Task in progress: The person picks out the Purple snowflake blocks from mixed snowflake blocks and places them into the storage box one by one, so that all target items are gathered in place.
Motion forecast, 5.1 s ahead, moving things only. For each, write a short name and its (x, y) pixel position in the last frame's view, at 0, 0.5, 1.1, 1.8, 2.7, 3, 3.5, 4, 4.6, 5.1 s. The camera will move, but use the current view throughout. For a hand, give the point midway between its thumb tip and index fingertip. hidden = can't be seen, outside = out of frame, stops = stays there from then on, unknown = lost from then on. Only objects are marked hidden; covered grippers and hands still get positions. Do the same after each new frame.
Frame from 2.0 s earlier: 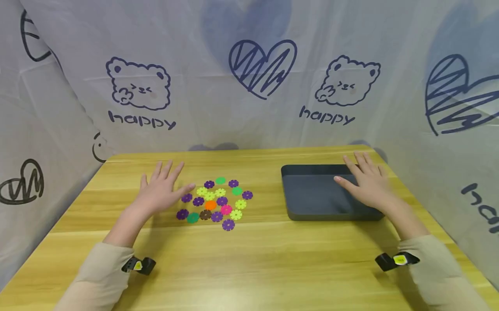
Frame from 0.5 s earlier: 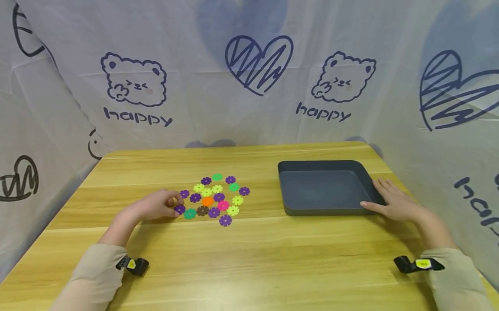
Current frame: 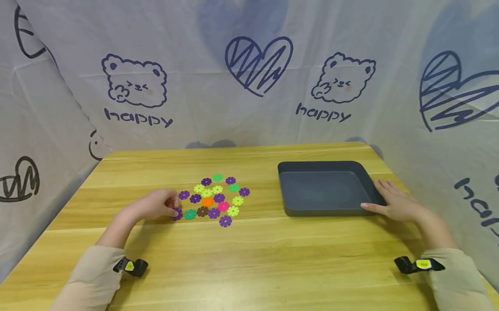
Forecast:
purple snowflake block: (177, 214) hidden hidden hidden (333, 169) (346, 174) (349, 175) (343, 174) stops
left hand: (180, 208) (193, 198) (228, 180) (273, 163) (327, 166) (338, 171) (341, 171) (341, 165) (317, 163) (269, 178)

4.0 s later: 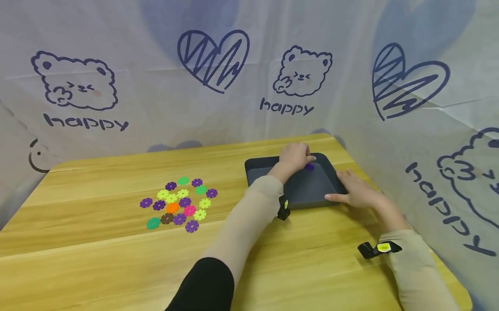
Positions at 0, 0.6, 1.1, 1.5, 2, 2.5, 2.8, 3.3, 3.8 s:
left hand: (306, 159) (280, 159) (231, 179) (200, 202) (181, 214) (183, 216) (182, 218) (179, 220) (180, 213)

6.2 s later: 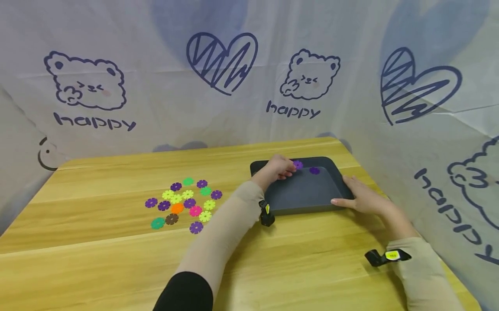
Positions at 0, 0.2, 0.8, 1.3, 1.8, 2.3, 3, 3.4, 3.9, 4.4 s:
purple snowflake block: (196, 227) (196, 227) (196, 227) (196, 227) (196, 227) (196, 227) (196, 227) (195, 228) (195, 225) (211, 207)
left hand: (292, 166) (291, 170) (286, 159) (261, 152) (220, 159) (197, 189) (195, 222) (193, 224) (194, 221) (209, 202)

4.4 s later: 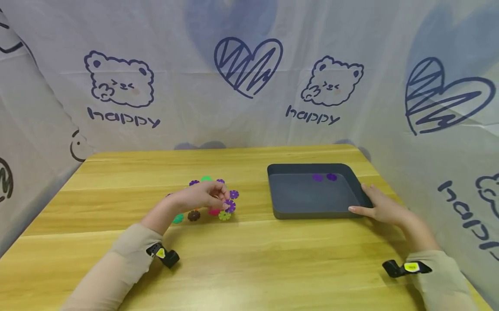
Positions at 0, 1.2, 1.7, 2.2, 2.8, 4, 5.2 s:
purple snowflake block: (230, 206) (304, 173) (309, 172) (304, 176) stops
left hand: (228, 201) (298, 170) (304, 170) (298, 171) (278, 169) (187, 194) (179, 196)

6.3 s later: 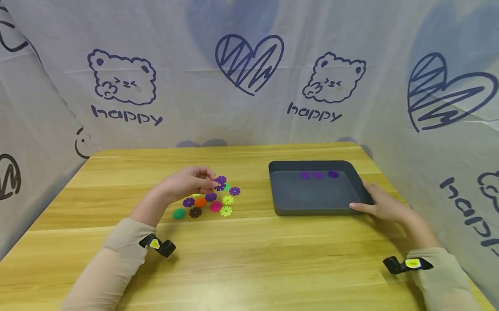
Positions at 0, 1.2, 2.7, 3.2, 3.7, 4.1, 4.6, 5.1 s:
purple snowflake block: (220, 185) (291, 159) (292, 176) stops
left hand: (216, 182) (284, 159) (266, 171) (221, 164) (196, 183) (193, 193) (194, 200) (192, 195)

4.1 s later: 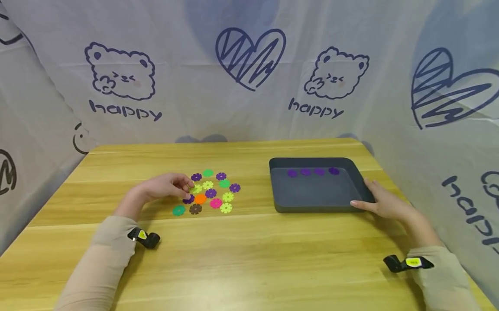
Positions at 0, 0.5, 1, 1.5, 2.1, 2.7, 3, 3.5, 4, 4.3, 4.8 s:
purple snowflake block: (189, 199) (190, 199) (189, 196) (207, 179) (261, 163) (310, 164) (328, 163) (339, 176) (336, 181) (340, 183) (340, 183)
left hand: (192, 190) (194, 197) (192, 192) (207, 176) (255, 161) (303, 162) (320, 162) (330, 171) (328, 177) (332, 181) (320, 175)

